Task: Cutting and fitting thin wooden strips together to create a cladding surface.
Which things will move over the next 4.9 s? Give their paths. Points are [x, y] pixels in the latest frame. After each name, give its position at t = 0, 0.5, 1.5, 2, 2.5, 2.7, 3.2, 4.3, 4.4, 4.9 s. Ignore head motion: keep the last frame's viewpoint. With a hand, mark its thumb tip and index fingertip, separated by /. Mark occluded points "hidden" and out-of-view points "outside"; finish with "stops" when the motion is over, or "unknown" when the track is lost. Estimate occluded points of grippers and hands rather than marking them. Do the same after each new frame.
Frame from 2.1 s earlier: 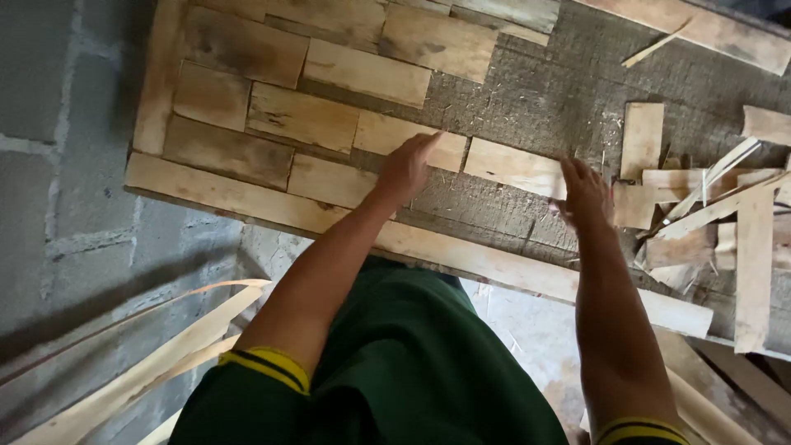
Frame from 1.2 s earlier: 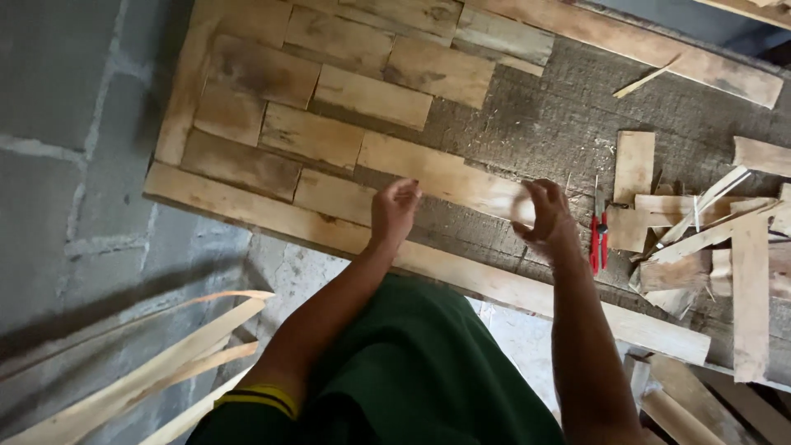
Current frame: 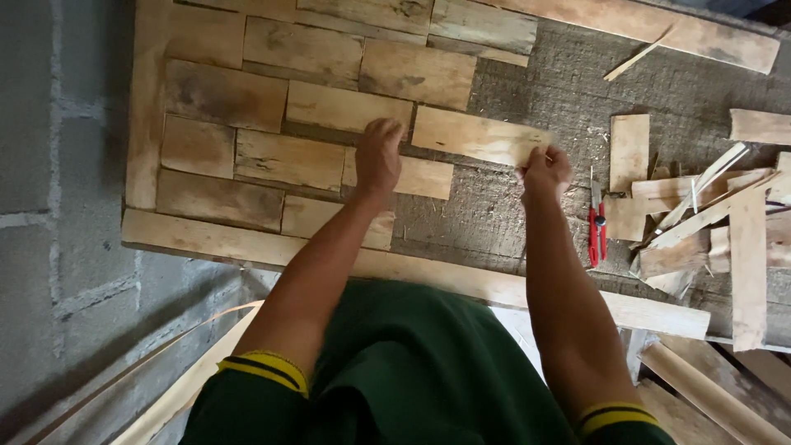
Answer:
pale rectangular wooden strip: [480, 137] [474, 124] [467, 120] stops
red utility knife: [597, 227] [597, 227] [597, 227] [597, 227] [597, 227] [597, 227] [597, 227] [584, 208] [562, 197] [499, 150]
left hand: [393, 138]/[400, 126] [397, 143]/[402, 127] [401, 134]/[399, 127] [397, 138]/[401, 125] [396, 138]/[400, 124] [402, 132]/[401, 124] [393, 133]/[401, 114] [473, 151]/[480, 136] [477, 151]/[479, 143] [475, 148]/[474, 152]
right hand: [537, 148]/[539, 147] [533, 136]/[536, 136] [523, 140]/[531, 137] [528, 138]/[530, 134] [529, 141]/[531, 135] [530, 141]/[531, 135] [535, 141]/[534, 135] [572, 219]/[586, 219] [555, 206]/[566, 206] [494, 174]/[512, 136]

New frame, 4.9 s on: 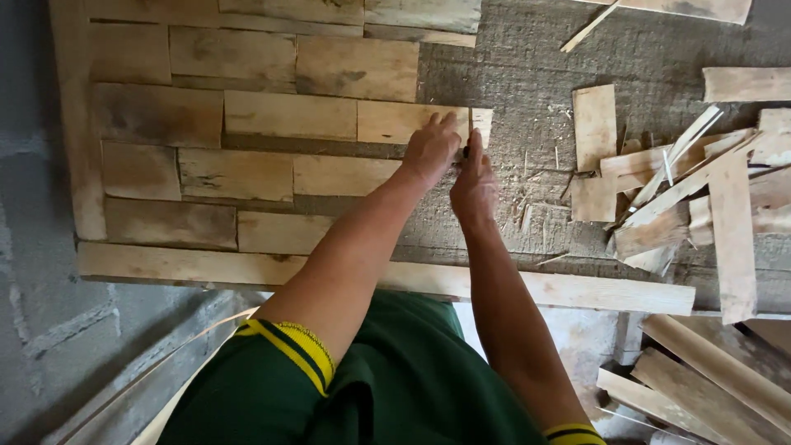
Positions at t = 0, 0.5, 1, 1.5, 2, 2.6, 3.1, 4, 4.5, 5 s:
red utility knife: [470, 146] [470, 147] [469, 147] [469, 149] [468, 154] [469, 160] [467, 185] [474, 143] [467, 166] [480, 157]
left hand: [446, 145]/[445, 149] [449, 144]/[450, 148] [449, 137]/[457, 123] [446, 150]/[453, 147] [459, 140]/[462, 125] [464, 127]/[458, 112] [462, 131]/[462, 112] [464, 141]/[462, 136] [459, 145]/[456, 141] [452, 148]/[455, 146]
right hand: [468, 170]/[481, 130] [465, 166]/[480, 129] [462, 163]/[479, 127] [464, 169]/[479, 127] [466, 175]/[475, 134] [471, 181]/[474, 145] [468, 206]/[472, 170] [468, 158]/[482, 124] [470, 191]/[471, 149] [478, 173]/[484, 146]

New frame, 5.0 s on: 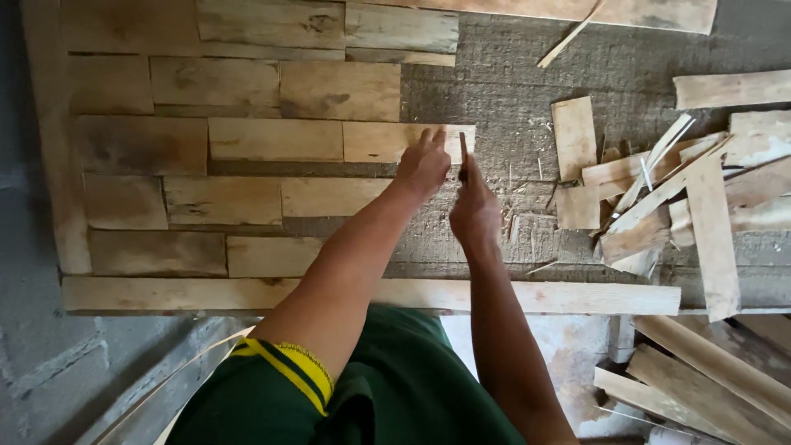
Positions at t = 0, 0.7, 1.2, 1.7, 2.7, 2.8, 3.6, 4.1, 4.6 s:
red utility knife: [465, 172] [458, 157] [457, 201] [541, 151] [544, 161] stops
small narrow wood offcut: hidden hidden [467, 142] [467, 142] [471, 141] [499, 153] [555, 232] [595, 203] [555, 219]
small square wood piece: [577, 208] [577, 208] [577, 208] [577, 208] [577, 208] [577, 208] [577, 208] [582, 199] [542, 220]
left hand: [438, 164]/[440, 161] [444, 158]/[452, 153] [442, 161]/[436, 166] [424, 168]/[438, 137] [430, 162]/[434, 131] [429, 165]/[436, 146] [456, 166]/[457, 155] [518, 209]/[517, 198] [521, 216]/[523, 212]
right hand: [465, 187]/[468, 160] [456, 161]/[462, 133] [464, 212]/[458, 182] [529, 183]/[548, 138] [478, 145]/[480, 149] [499, 153]/[498, 153] [544, 239]/[566, 236] [596, 198]/[608, 197] [558, 222]/[558, 214]

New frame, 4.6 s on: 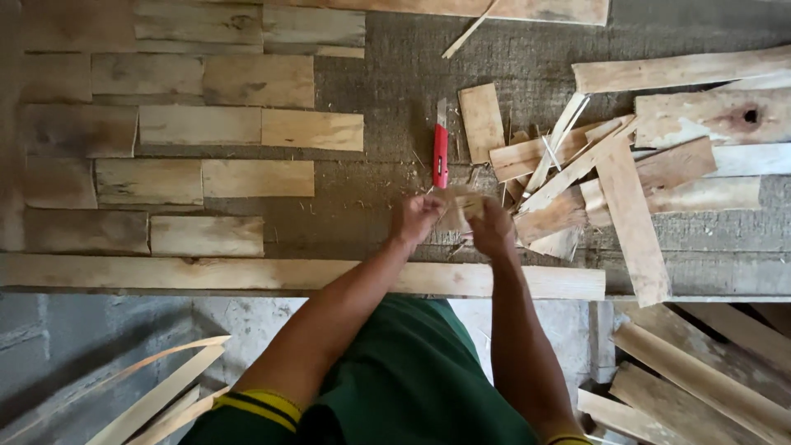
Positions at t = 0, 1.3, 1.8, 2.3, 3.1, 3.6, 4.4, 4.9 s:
small narrow wood offcut: [468, 209] [420, 209] [419, 202] [397, 222] [397, 197] [385, 201] [388, 208] [409, 225]
small square wood piece: [454, 209] [408, 201] [406, 193] [383, 214] [381, 192] [365, 196] [369, 204] [396, 218]
thin wood splinter: hidden hidden hidden hidden hidden hidden [410, 174] [400, 159]
left hand: [440, 209]/[441, 205] [410, 202]/[400, 205] [403, 196]/[381, 180] [387, 213]/[381, 212] [388, 197]/[383, 190] [371, 200]/[373, 192] [375, 208]/[373, 201] [400, 222]/[399, 221]
right hand: [470, 211]/[472, 204] [491, 193]/[499, 182] [475, 178]/[490, 177] [485, 199]/[488, 197] [460, 215]/[466, 209] [486, 214]/[482, 216] [421, 198]/[434, 184] [416, 207]/[426, 204]

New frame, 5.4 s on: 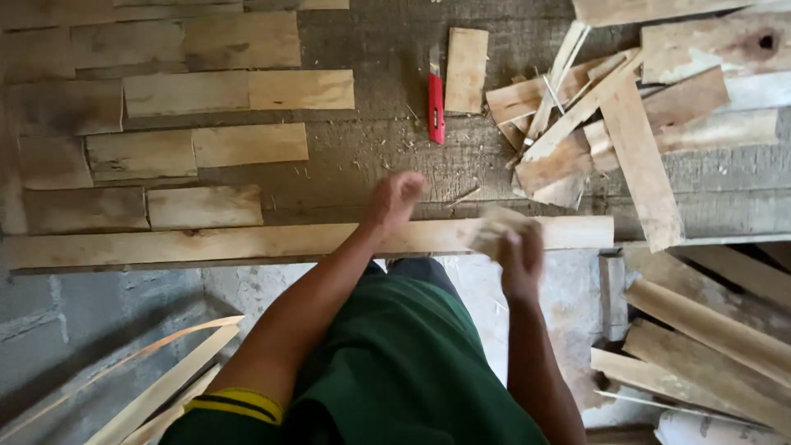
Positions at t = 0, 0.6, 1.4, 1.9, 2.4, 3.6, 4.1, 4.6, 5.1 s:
red utility knife: [436, 103] [436, 103] [436, 103] [436, 103] [436, 103] [436, 103] [419, 91] [451, 84] [452, 135]
small narrow wood offcut: [502, 226] [496, 273] hidden hidden hidden hidden hidden hidden hidden
small square wood piece: [491, 236] [488, 278] hidden hidden hidden hidden hidden hidden hidden
long narrow ragged wood strip: [578, 111] [578, 111] [578, 111] [578, 111] [575, 114] [424, 126] [369, 134] [385, 132] [421, 120]
left hand: [429, 191]/[425, 187] [406, 186]/[409, 176] [471, 277]/[473, 277] [407, 249]/[404, 233] [370, 238]/[366, 225] [396, 194]/[405, 186] [365, 206]/[362, 197] [378, 196]/[376, 188] [414, 183]/[411, 176]
right hand: [509, 233]/[511, 226] [508, 278]/[498, 283] [459, 299]/[473, 277] [515, 275]/[527, 288] [552, 129]/[600, 112] [413, 170]/[414, 167] [404, 124]/[395, 108] [451, 123]/[438, 104] [438, 156]/[429, 150]

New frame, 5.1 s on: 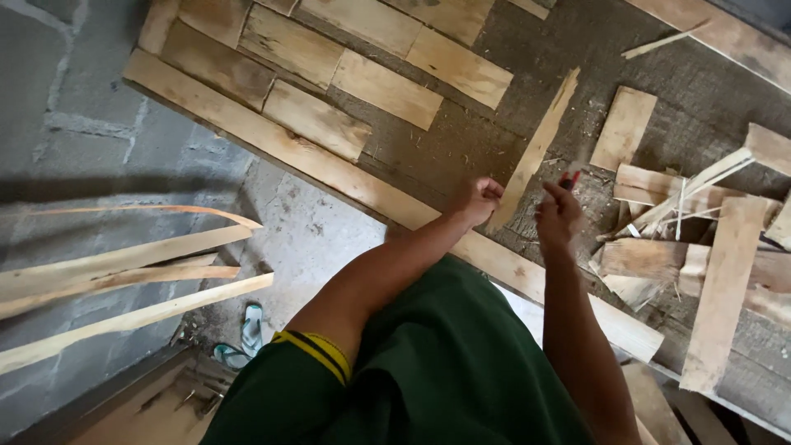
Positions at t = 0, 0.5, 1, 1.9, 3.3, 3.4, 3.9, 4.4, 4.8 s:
long narrow ragged wood strip: [536, 147] [554, 154] [555, 151] [540, 157] [531, 148] [537, 150] [564, 151] [546, 148] [541, 149]
left hand: [501, 202]/[502, 195] [512, 202]/[512, 197] [505, 197]/[509, 195] [498, 193]/[502, 191] [503, 214]/[506, 210] [503, 214]/[508, 210] [517, 213]/[534, 203] [511, 194]/[513, 190] [504, 195]/[509, 182]
right hand: [552, 196]/[545, 186] [535, 189]/[533, 194] [537, 186]/[538, 189] [552, 193]/[552, 180] [523, 204]/[540, 192] [526, 203]/[539, 190] [545, 199]/[545, 202] [554, 208]/[550, 201] [551, 213]/[550, 201]

